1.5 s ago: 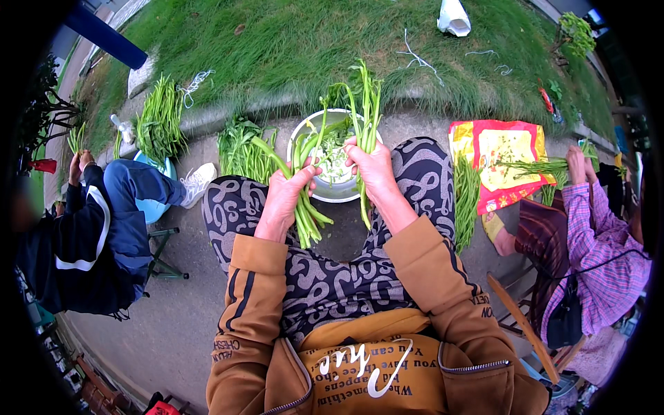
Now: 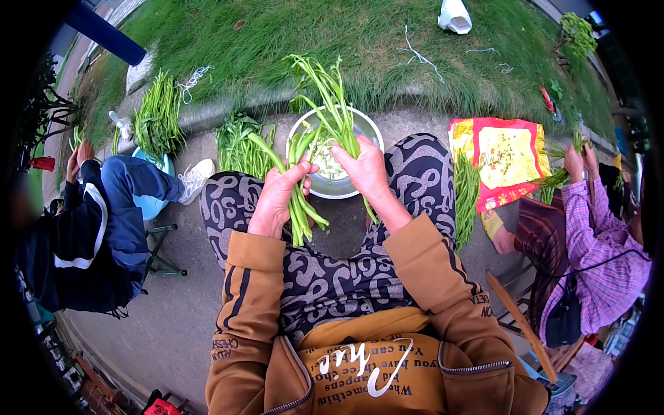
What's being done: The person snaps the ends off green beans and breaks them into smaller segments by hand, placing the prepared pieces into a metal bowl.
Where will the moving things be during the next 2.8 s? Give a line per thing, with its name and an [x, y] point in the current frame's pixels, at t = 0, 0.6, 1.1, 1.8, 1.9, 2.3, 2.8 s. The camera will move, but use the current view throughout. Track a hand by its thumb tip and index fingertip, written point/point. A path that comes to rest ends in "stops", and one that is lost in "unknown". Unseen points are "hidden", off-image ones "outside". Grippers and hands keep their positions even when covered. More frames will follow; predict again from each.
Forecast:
bunch of long green stems: [342, 133] [339, 131] [365, 140] [352, 136] [354, 135] [374, 144] [344, 158]
left hand: [308, 164]/[309, 158] [309, 165]/[310, 158] [312, 164]/[313, 160] [312, 166]/[314, 161] [313, 167]/[315, 162] [307, 162]/[308, 157] [327, 167]/[330, 156]
right hand: [335, 149]/[338, 146] [336, 149]/[341, 147] [351, 139]/[350, 142] [343, 147]/[346, 143] [345, 146]/[345, 144] [359, 132]/[362, 139] [329, 155]/[325, 157]

